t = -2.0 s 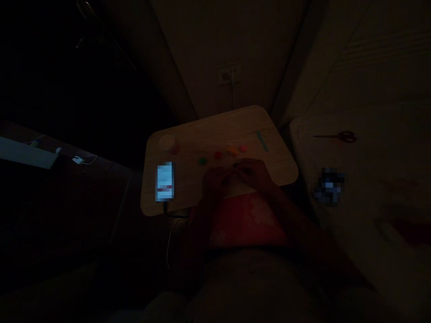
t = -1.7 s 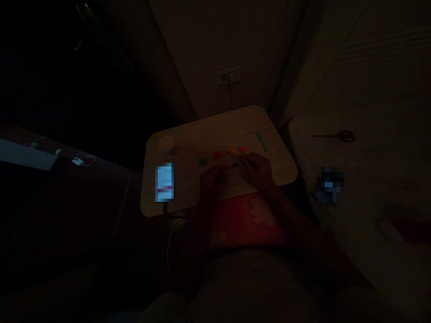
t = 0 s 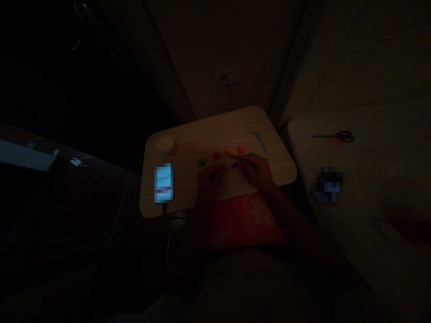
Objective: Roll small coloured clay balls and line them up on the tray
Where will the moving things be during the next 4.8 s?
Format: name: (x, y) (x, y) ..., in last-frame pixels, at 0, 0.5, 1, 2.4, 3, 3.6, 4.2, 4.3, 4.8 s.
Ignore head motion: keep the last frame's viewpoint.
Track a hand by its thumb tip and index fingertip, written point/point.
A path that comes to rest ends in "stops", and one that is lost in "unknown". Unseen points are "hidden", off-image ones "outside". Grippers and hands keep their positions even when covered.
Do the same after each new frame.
left hand: (222, 170)/(225, 165) (223, 170)/(222, 170) (224, 170)/(220, 185) (228, 174)/(229, 177) (224, 172)/(229, 169) (221, 169)/(225, 172) (224, 171)/(226, 168) (226, 172)/(226, 170) (223, 169)/(225, 164)
right hand: (242, 161)/(235, 159) (239, 163)/(239, 167) (244, 159)/(251, 172) (244, 158)/(250, 171) (245, 159)/(239, 157) (249, 155)/(249, 164) (239, 164)/(240, 160) (239, 163)/(240, 161) (241, 163)/(239, 158)

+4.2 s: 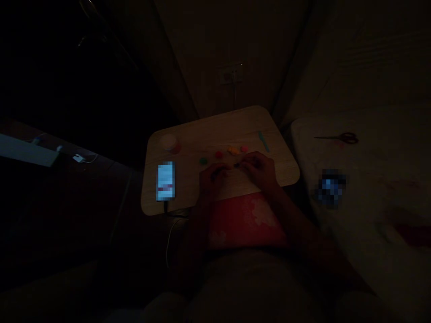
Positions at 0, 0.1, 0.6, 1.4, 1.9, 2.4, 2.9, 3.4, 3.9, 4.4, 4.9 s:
left hand: (226, 170)/(228, 168) (228, 171)/(228, 169) (225, 168)/(227, 163) (223, 167)/(229, 168) (223, 169)/(225, 180) (230, 172)/(227, 174) (228, 172)/(231, 171) (226, 170)/(230, 173) (228, 171)/(232, 171) (232, 174)/(229, 177) (227, 170)/(230, 165)
right hand: (241, 163)/(243, 160) (242, 163)/(242, 161) (243, 163)/(241, 157) (243, 161)/(240, 161) (246, 159)/(249, 171) (244, 161)/(243, 162) (243, 162)/(241, 158) (245, 160)/(242, 166) (244, 161)/(239, 159) (240, 164)/(241, 166) (245, 160)/(241, 159)

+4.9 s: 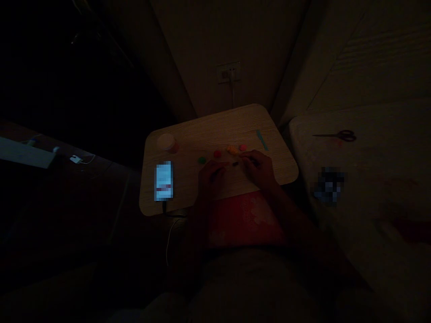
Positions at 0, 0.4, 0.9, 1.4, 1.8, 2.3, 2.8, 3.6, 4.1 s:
left hand: (225, 169)/(229, 165) (224, 168)/(226, 162) (225, 168)/(228, 170) (227, 170)/(227, 174) (224, 168)/(228, 166) (225, 169)/(228, 170) (224, 169)/(228, 172) (225, 169)/(227, 172) (226, 169)/(228, 169)
right hand: (243, 158)/(239, 158) (244, 158)/(243, 152) (245, 158)/(241, 158) (244, 158)/(243, 165) (243, 159)/(240, 158) (244, 158)/(240, 160) (243, 158)/(248, 168) (244, 159)/(240, 158) (242, 161)/(243, 161)

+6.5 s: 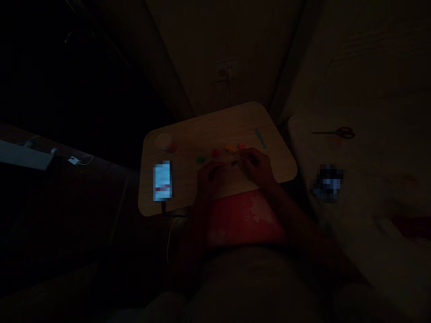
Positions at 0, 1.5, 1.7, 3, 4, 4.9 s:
right hand: (242, 158)/(239, 156) (240, 158)/(238, 158) (240, 159)/(238, 158) (243, 157)/(238, 156) (235, 165)/(231, 164) (236, 165)/(229, 164)

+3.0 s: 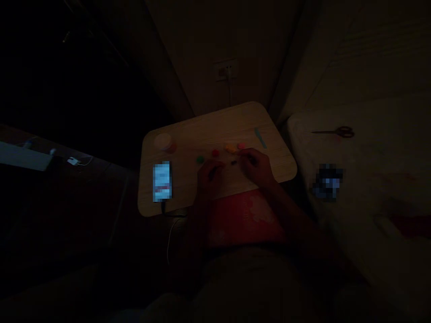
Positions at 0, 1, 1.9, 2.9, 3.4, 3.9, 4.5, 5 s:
small dark clay piece: (233, 163) (232, 163) (231, 164) (228, 168) (226, 169) (232, 164) (228, 165) (222, 166)
left hand: (221, 167)/(225, 167) (223, 167)/(225, 166) (228, 169)/(229, 167) (228, 171)/(228, 168) (229, 170)/(229, 168) (227, 169)/(228, 168) (224, 168)/(224, 167) (223, 168)/(221, 166)
right hand: (242, 157)/(237, 156) (234, 165)/(231, 163) (236, 165)/(228, 164) (233, 169)/(229, 168) (231, 173)/(232, 169) (234, 164)/(231, 161) (231, 161)/(228, 162) (226, 166)/(225, 163)

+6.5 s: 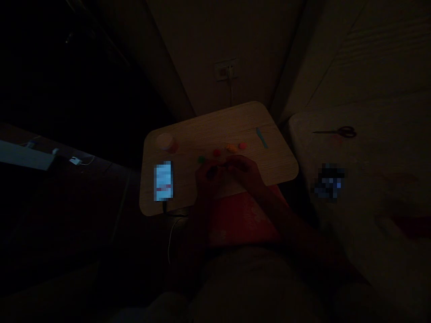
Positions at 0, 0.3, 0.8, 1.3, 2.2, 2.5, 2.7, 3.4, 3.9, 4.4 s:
left hand: (224, 168)/(222, 166) (223, 168)/(223, 167) (224, 168)/(223, 165) (218, 167)/(214, 164) (227, 170)/(229, 169) (228, 169)/(227, 175) (228, 168)/(228, 176) (228, 168)/(226, 176) (222, 164)/(221, 176) (224, 165)/(225, 174)
right hand: (227, 168)/(227, 161) (225, 169)/(226, 165) (225, 167)/(227, 163) (233, 162)/(227, 160) (228, 170)/(222, 168) (227, 172)/(224, 170) (226, 175)/(223, 171) (230, 172)/(223, 169) (241, 158)/(236, 157) (240, 160)/(230, 155)

